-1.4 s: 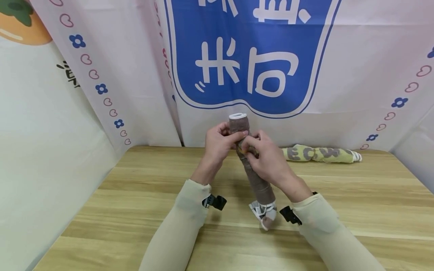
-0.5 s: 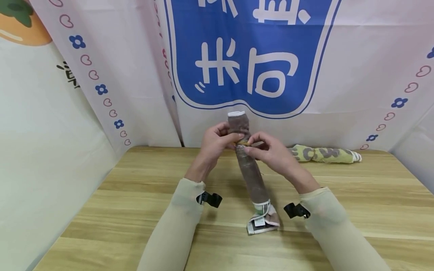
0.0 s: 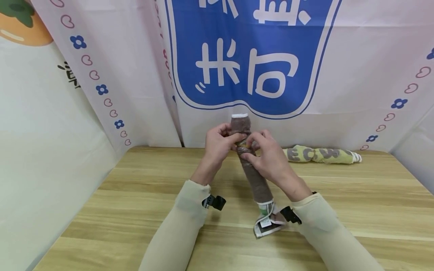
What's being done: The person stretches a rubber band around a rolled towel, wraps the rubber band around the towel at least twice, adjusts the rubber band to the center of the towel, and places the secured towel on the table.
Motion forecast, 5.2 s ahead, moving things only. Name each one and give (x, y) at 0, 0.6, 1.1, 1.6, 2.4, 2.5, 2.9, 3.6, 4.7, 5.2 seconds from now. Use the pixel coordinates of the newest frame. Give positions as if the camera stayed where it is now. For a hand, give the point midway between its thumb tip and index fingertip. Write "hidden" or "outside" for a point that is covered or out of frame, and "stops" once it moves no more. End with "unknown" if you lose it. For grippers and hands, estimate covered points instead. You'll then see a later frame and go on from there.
rolled brown towel: (254, 173) (253, 171) (247, 174) (250, 170) (250, 172) (250, 170) (247, 165) (253, 164) (252, 155) (249, 161)

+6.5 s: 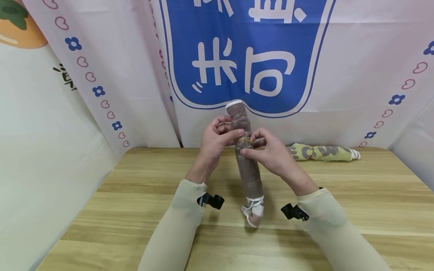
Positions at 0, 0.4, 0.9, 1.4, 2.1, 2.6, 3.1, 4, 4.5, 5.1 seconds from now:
rolled brown towel: (248, 162) (245, 157) (249, 162) (248, 161) (248, 161) (251, 161) (246, 152) (249, 163) (245, 154) (249, 156)

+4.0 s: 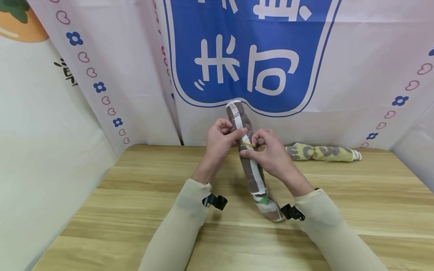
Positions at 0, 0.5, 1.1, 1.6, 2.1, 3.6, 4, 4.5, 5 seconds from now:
rolled brown towel: (250, 162) (247, 153) (251, 155) (251, 151) (248, 151) (252, 152) (253, 157) (251, 158) (248, 156)

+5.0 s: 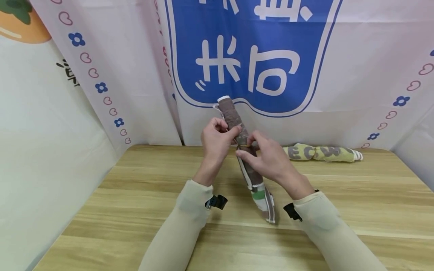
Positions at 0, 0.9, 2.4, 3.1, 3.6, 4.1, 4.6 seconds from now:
rolled brown towel: (249, 157) (247, 159) (247, 145) (245, 147) (250, 147) (255, 150) (259, 154)
yellow rubber band: (244, 146) (243, 151) (241, 140) (240, 144) (247, 146) (253, 150) (255, 155)
left hand: (228, 128) (229, 128) (220, 124) (215, 131) (217, 143) (214, 141) (223, 150)
right hand: (238, 150) (238, 153) (245, 149) (249, 155) (259, 155) (265, 156) (268, 160)

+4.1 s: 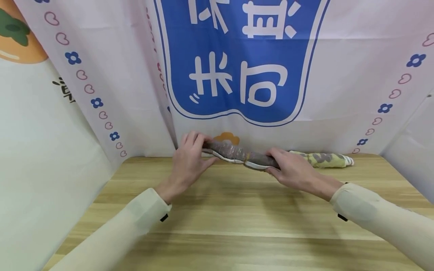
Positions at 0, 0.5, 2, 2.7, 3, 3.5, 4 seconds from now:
rolled brown towel: (249, 158) (253, 162) (287, 161) (301, 166) (307, 169) (309, 171) (310, 172)
yellow rubber band: (247, 158) (249, 163) (285, 162) (303, 167) (309, 169) (311, 171) (312, 172)
left hand: (209, 150) (218, 160) (251, 166) (268, 170) (273, 171) (276, 172) (276, 173)
right hand: (259, 164) (262, 168) (298, 163) (315, 167) (318, 170) (321, 172) (322, 172)

